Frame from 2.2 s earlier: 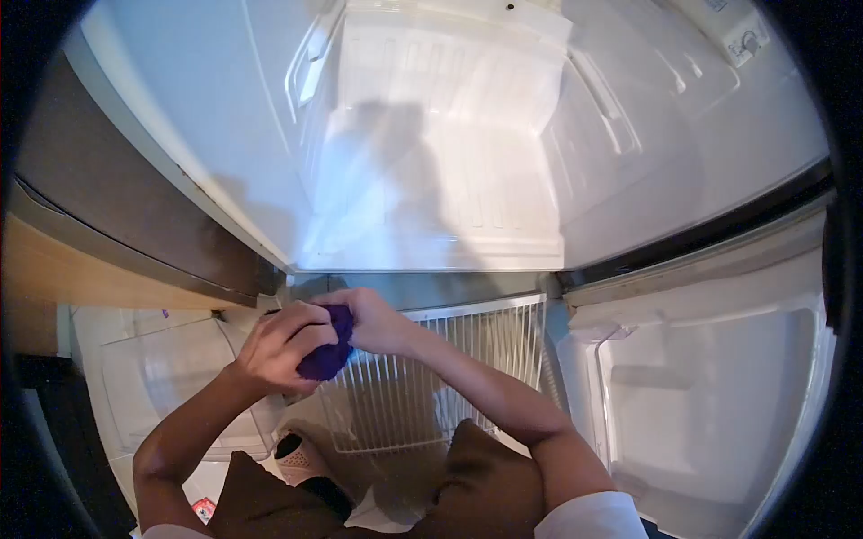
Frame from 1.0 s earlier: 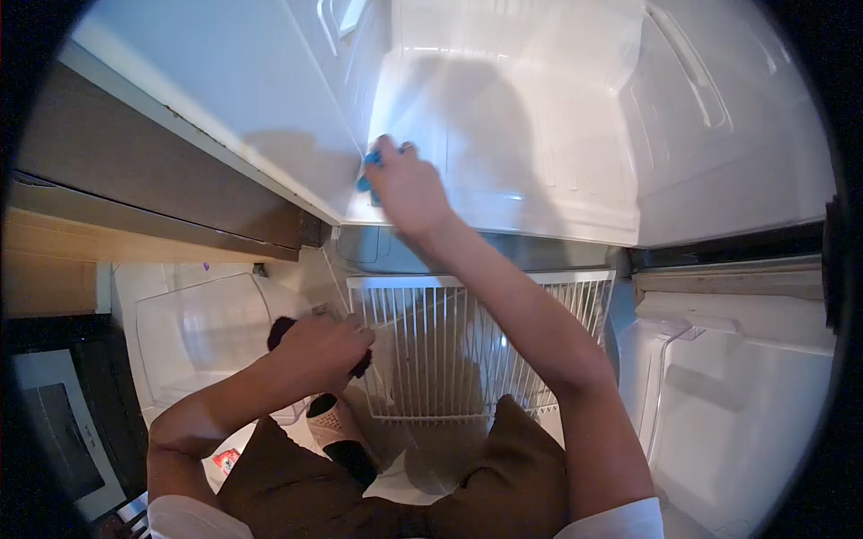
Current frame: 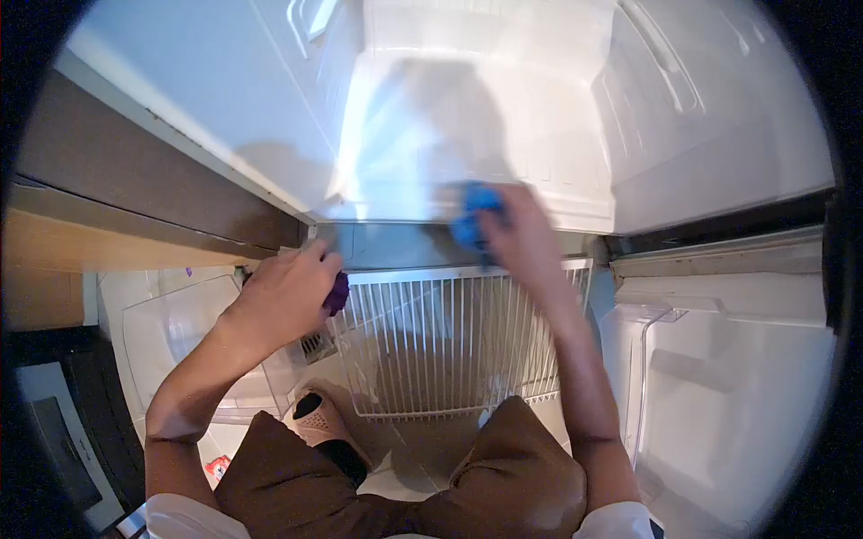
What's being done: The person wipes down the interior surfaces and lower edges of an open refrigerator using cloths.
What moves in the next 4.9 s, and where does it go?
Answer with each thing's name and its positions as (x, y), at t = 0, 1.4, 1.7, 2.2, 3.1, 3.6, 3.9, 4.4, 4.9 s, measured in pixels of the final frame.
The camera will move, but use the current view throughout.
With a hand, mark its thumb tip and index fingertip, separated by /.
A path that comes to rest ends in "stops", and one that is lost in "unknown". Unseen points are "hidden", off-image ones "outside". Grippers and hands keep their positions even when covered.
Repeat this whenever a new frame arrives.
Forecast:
blue cloth: (475, 218) (569, 233) (526, 219) (555, 234) (615, 233) (602, 192) (619, 193) (535, 307) (510, 332)
purple cloth: (333, 291) (429, 222) (436, 258) (458, 259) (455, 259) (433, 266) (460, 238) (511, 193) (628, 166)
left hand: (323, 296)/(327, 267) (417, 240)/(444, 198) (420, 269)/(446, 237) (448, 271)/(470, 243) (441, 272)/(468, 243) (425, 277)/(446, 247) (449, 250)/(472, 219) (512, 202)/(515, 168) (641, 182)/(627, 154)
right hand: (479, 225)/(478, 204) (559, 258)/(563, 228) (533, 248)/(535, 225) (536, 258)/(564, 228) (593, 221)/(618, 230) (591, 218)/(594, 195) (609, 229)/(614, 204) (547, 331)/(557, 294) (521, 353)/(516, 316)

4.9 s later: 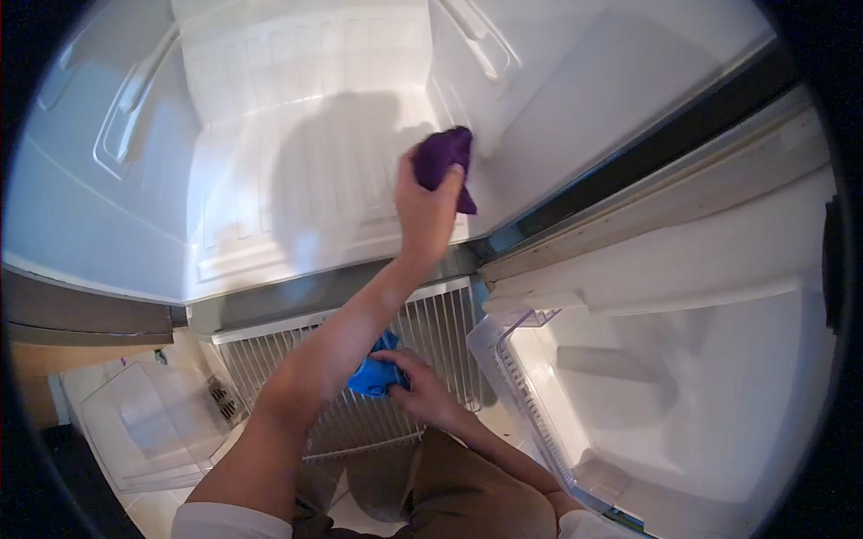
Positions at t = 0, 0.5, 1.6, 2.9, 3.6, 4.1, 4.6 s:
purple cloth: (445, 164) (412, 268) (479, 263) (373, 280) (392, 180) (440, 260) (374, 319)
left hand: (464, 177)/(443, 152) (416, 234)/(416, 217) (477, 267)/(468, 254) (376, 262)/(376, 242) (401, 189)/(390, 159) (428, 261)/(426, 243) (353, 313)/(363, 292)

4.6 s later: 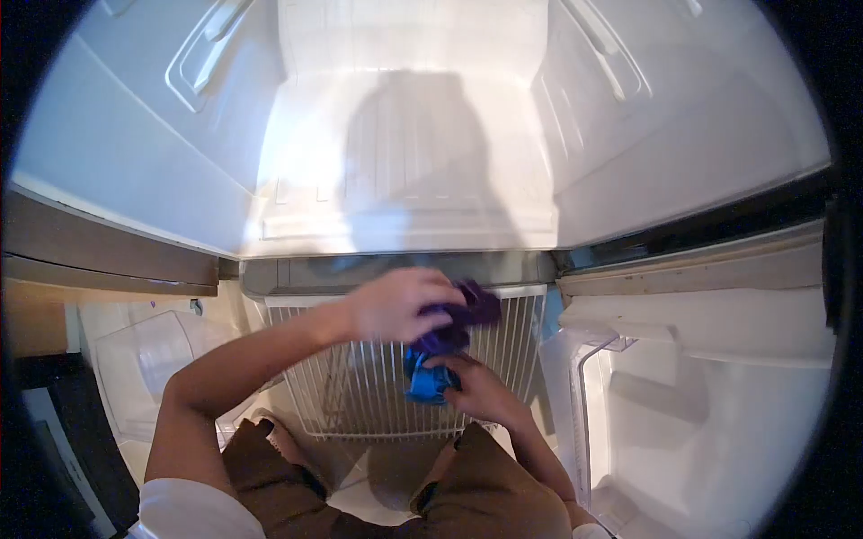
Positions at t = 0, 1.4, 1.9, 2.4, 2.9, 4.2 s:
blue cloth: (429, 377) (534, 212) (440, 272) (304, 237) (270, 227) (281, 221)
purple cloth: (458, 314) (242, 365) (233, 349) (259, 332) (223, 355) (213, 349)
left hand: (437, 304)/(452, 284) (246, 365)/(253, 342) (236, 346)/(243, 322) (261, 332)/(263, 305) (226, 358)/(229, 332) (213, 352)/(217, 329)
right hand: (451, 386)/(433, 357) (506, 228)/(523, 214) (465, 246)/(494, 218) (327, 262)/(323, 230) (273, 243)/(281, 227) (273, 248)/(267, 217)

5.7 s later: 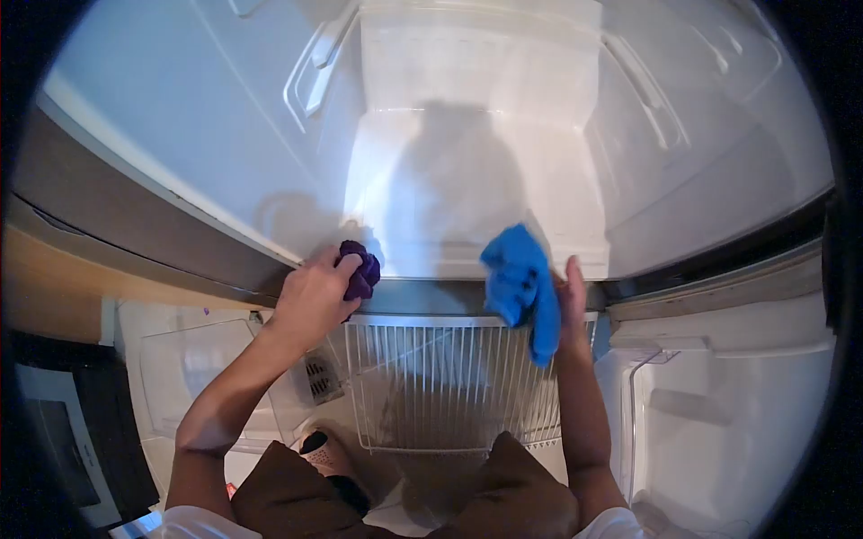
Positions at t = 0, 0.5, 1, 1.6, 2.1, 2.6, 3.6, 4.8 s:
blue cloth: (520, 283) (396, 251) (468, 234) (373, 270) (483, 255) (412, 294) (501, 418) (464, 245)
purple cloth: (357, 271) (319, 348) (303, 365) (312, 356) (305, 366) (337, 293) (506, 256) (405, 332)
left hand: (350, 298)/(353, 261) (316, 359)/(316, 330) (299, 375)/(299, 346) (306, 371)/(304, 344) (301, 376)/(304, 346) (333, 328)/(338, 290) (485, 283)/(513, 256) (403, 346)/(395, 317)
right hand: (555, 257)/(517, 250) (406, 270)/(412, 267) (468, 234)/(466, 221) (394, 300)/(390, 287) (482, 271)/(489, 259) (429, 308)/(426, 295) (496, 414)/(490, 404) (454, 263)/(460, 245)

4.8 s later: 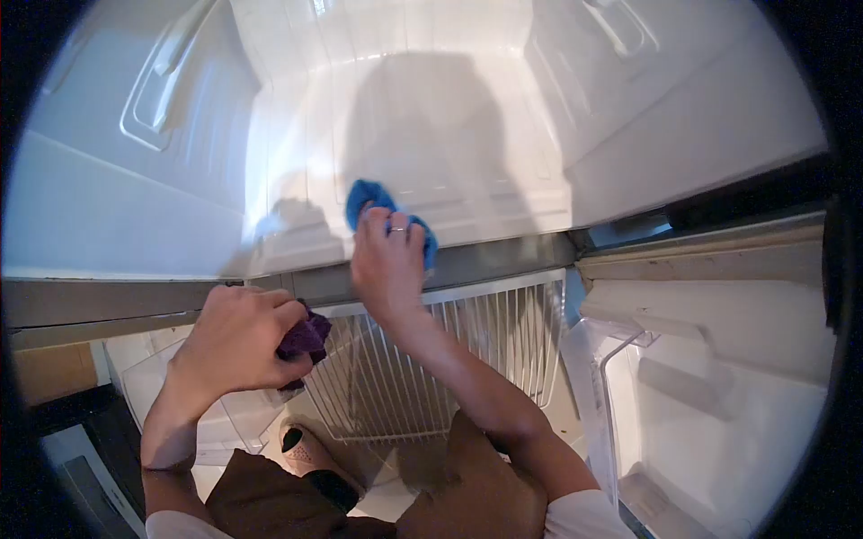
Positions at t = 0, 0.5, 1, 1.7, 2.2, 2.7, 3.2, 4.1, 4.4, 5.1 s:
blue cloth: (380, 216) (382, 225) (285, 227) (276, 229) (311, 267) (420, 257) (527, 223) (562, 201) (580, 227) (508, 237)
purple cloth: (305, 341) (293, 311) (247, 204) (250, 358) (253, 376) (254, 347) (300, 304) (354, 307) (410, 272) (616, 201)
left hand: (303, 359)/(291, 326) (291, 328)/(283, 290) (238, 246)/(235, 191) (244, 386)/(238, 351) (253, 395)/(242, 364) (245, 377)/(244, 334) (278, 332)/(289, 286) (331, 337)/(343, 294) (393, 302)/(405, 254) (595, 235)/(614, 204)
right hand: (371, 239)/(375, 217) (378, 238)/(381, 231) (294, 266)/(291, 244) (303, 253)/(290, 238) (322, 286)/(318, 280) (421, 280)/(422, 264) (512, 245)/(524, 215) (548, 233)/(561, 208) (572, 238)/(595, 222) (492, 289)/(512, 260)

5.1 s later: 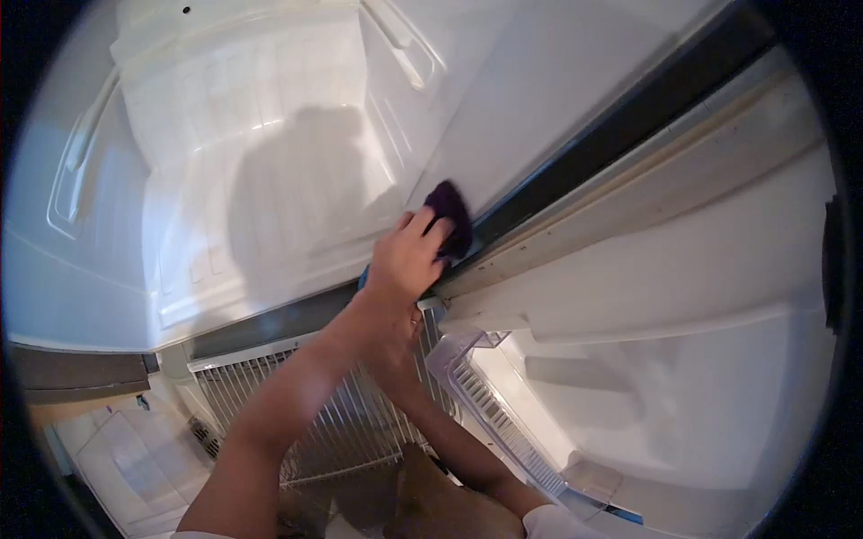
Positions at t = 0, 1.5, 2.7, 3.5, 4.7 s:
blue cloth: (364, 278) (360, 342) (205, 365) (262, 324) (151, 339)
purple cloth: (448, 221) (365, 173) (157, 393) (175, 372) (170, 419)
left hand: (436, 256)/(445, 225) (377, 203)/(369, 183) (160, 403)/(152, 386) (178, 380)/(168, 366) (175, 436)/(167, 415)
right hand: (360, 327)/(371, 297) (377, 357)/(358, 329) (216, 335)/(211, 321) (257, 336)/(258, 329) (173, 355)/(156, 342)

